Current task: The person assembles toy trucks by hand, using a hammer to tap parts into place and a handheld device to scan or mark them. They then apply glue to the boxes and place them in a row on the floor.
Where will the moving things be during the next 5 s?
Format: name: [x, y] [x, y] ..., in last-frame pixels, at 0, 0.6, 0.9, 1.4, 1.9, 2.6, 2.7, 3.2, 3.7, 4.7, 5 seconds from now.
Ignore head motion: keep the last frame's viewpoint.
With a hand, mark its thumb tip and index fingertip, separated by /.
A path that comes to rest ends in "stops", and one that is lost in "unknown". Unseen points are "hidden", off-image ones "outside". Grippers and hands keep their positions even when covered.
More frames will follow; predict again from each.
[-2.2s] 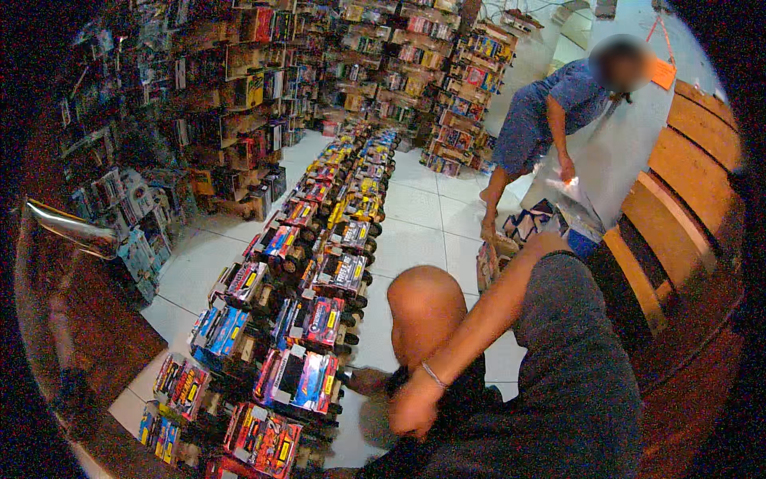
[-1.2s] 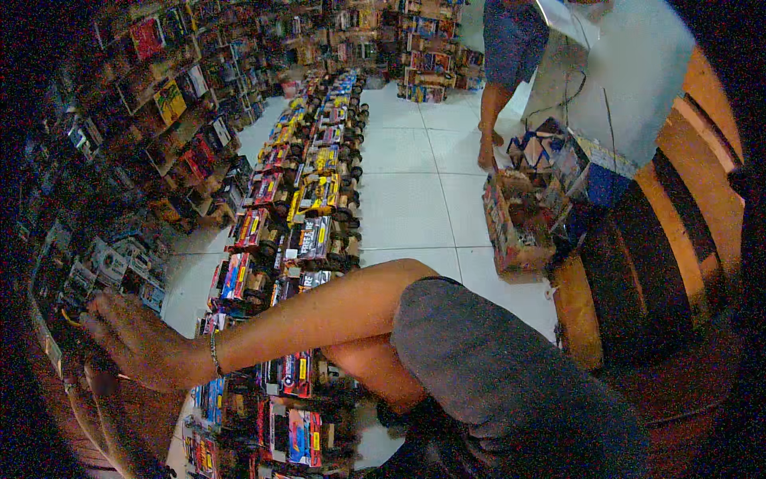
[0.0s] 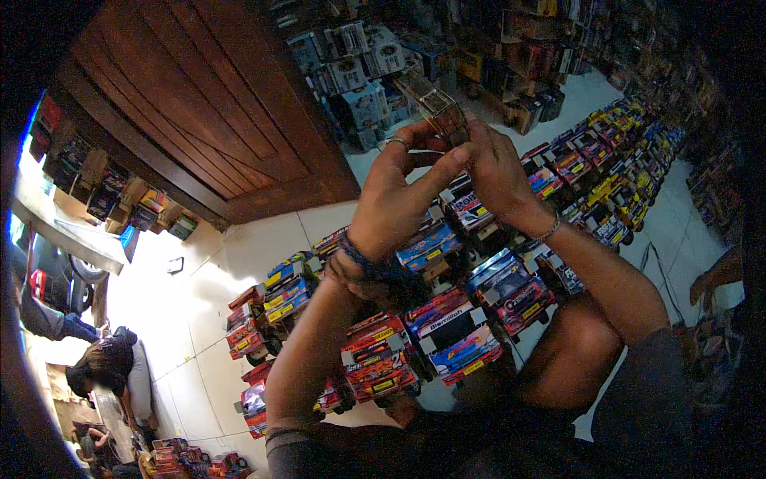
chrome staple gun: [438, 116] [415, 202] [381, 238] [382, 249] [390, 247] [392, 245] [396, 241] [390, 238] [398, 243] [384, 278] [387, 272]
left hand: [467, 160]/[448, 132] [336, 222]/[330, 206] [330, 278]/[320, 248] [346, 297]/[325, 248] [353, 294]/[333, 250] [357, 290]/[335, 249] [354, 288]/[333, 249] [355, 285]/[337, 255] [350, 290]/[325, 243] [382, 296]/[361, 230] [379, 294]/[365, 246]
right hand: [457, 143]/[455, 111] [436, 217]/[420, 184] [396, 243]/[385, 227] [385, 251]/[399, 256] [393, 249]/[402, 253] [394, 247]/[405, 253] [398, 247]/[407, 246] [401, 243]/[403, 232] [373, 212]/[409, 259] [394, 266]/[387, 254] [413, 281]/[377, 253]

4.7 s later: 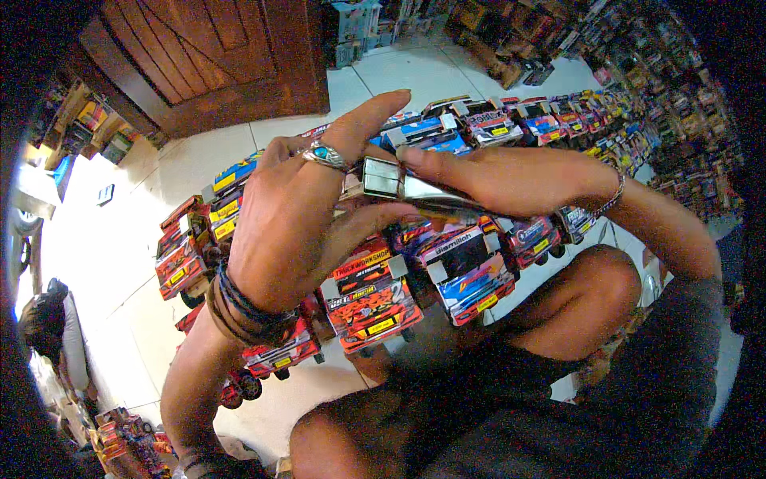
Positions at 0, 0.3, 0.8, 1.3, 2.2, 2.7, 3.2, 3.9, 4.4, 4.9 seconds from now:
chrome staple gun: [401, 188] [401, 181] [401, 231] [429, 306] [423, 313] [402, 318] [403, 314] [426, 254] [333, 288] [325, 320]
left hand: [397, 213]/[403, 104] [390, 210]/[398, 131] [371, 310]/[309, 196] [364, 360]/[335, 282] [363, 356]/[327, 270] [360, 353]/[326, 280] [367, 354]/[329, 280] [342, 368]/[285, 279] [291, 379]/[229, 304] [291, 372]/[235, 308]
right hand: [419, 172]/[390, 163] [425, 202]/[380, 158] [403, 226]/[379, 203] [439, 296]/[447, 295] [437, 322]/[429, 296] [427, 324]/[413, 291] [431, 318]/[420, 289] [424, 241]/[426, 269] [315, 249]/[356, 278] [348, 334]/[305, 285]

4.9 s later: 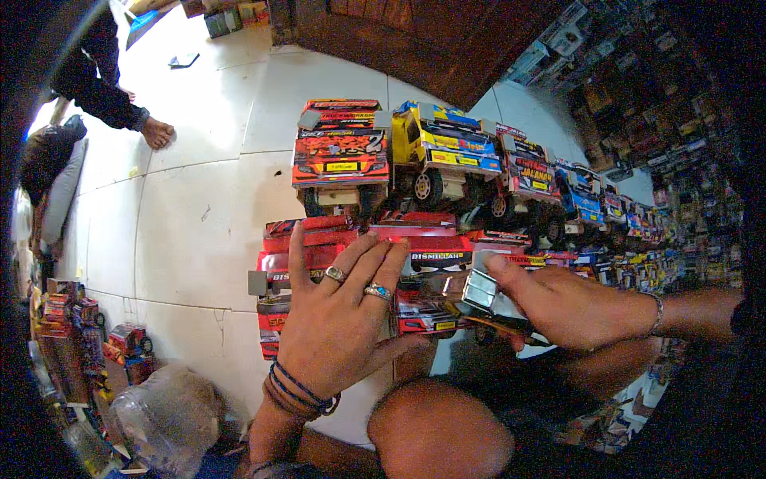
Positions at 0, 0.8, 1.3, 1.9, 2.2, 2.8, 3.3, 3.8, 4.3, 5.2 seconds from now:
chrome staple gun: [488, 297] [487, 297] [477, 302] [473, 290] [520, 272] [527, 184] [490, 147] [493, 147] [495, 152] [495, 135]
left hand: [419, 341]/[400, 243] [425, 340]/[403, 251] [420, 337]/[404, 247] [419, 333]/[404, 246] [420, 335]/[400, 241] [435, 240]/[435, 142] [427, 191]/[420, 102] [435, 187]/[434, 130] [435, 179]/[428, 128] [437, 180]/[428, 113]
right hand: [510, 317]/[479, 256] [492, 318]/[481, 284] [488, 318]/[483, 291] [485, 298]/[487, 302] [535, 197]/[499, 300] [542, 143]/[513, 168] [484, 104]/[470, 118] [486, 97]/[505, 171] [494, 119]/[495, 152] [507, 78]/[520, 168]

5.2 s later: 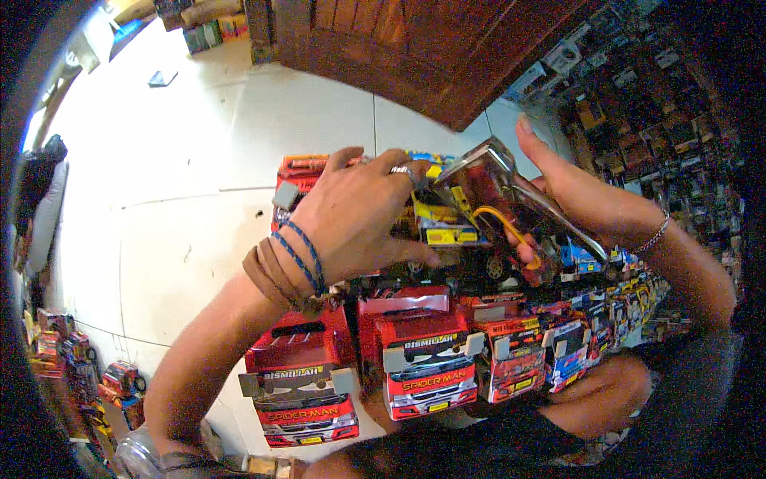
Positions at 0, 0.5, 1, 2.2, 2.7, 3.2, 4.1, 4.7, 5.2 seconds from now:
chrome staple gun: [500, 201] [580, 183] [560, 330] [341, 405] [335, 412] [332, 408] [319, 411] [369, 380] [365, 251]
left hand: [431, 253]/[423, 169] [543, 171]/[532, 61] [451, 330]/[519, 225] [320, 447]/[267, 355] unknown
right hand: [520, 130]/[525, 240] [641, 94]/[532, 167] unknown

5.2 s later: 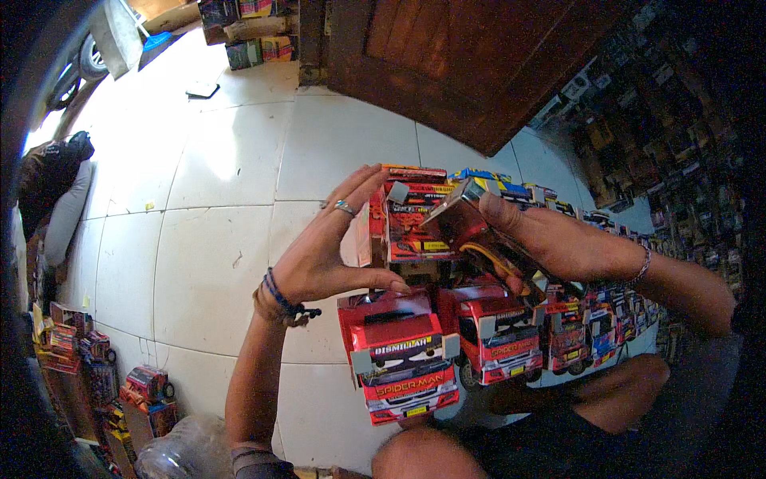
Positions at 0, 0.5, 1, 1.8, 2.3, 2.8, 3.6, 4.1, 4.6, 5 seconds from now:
chrome staple gun: [476, 230] [468, 226] [467, 222] [480, 214] [470, 215] [591, 228] [593, 358] [587, 392] [541, 413] [572, 422]
left hand: [399, 286]/[385, 175] [413, 277]/[403, 187] [419, 276]/[408, 187] [427, 272]/[410, 188] [420, 270]/[411, 188] [418, 267]/[405, 180] [380, 211]/[376, 180] [382, 191]/[378, 164] [441, 192]/[439, 168] [471, 183]/[471, 161]
right hand: [482, 193]/[489, 269] [461, 172]/[451, 247] [430, 163]/[432, 241] [453, 178]/[451, 224] [450, 216]/[428, 186] [620, 274]/[602, 267] [653, 398]/[648, 389] [609, 392]/[603, 401] [563, 405]/[566, 410] [590, 410]/[591, 421]

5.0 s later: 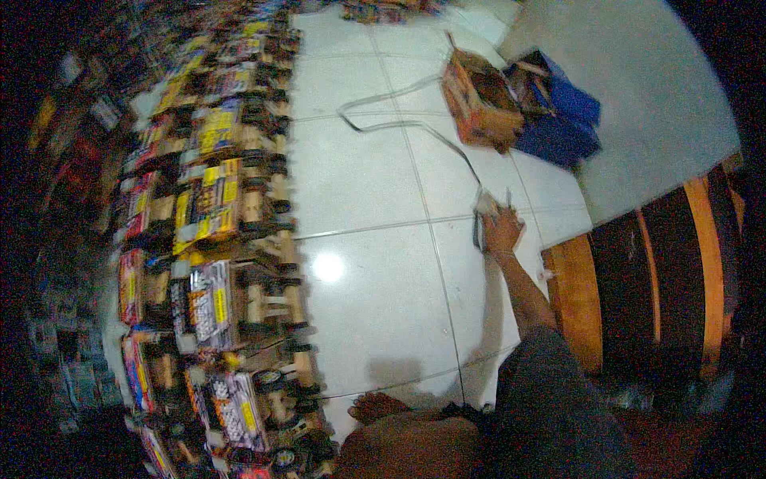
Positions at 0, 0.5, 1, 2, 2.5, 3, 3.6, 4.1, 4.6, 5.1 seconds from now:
chrome staple gun: [488, 211] [499, 186] [499, 186] hidden hidden hidden hidden hidden hidden hidden
small white glue bottle with long nozzle: [547, 274] [547, 274] [415, 274] hidden hidden outside outside outside stops
right hand: [478, 216]/[498, 210] [542, 273]/[546, 281] [427, 264]/[418, 252] unknown

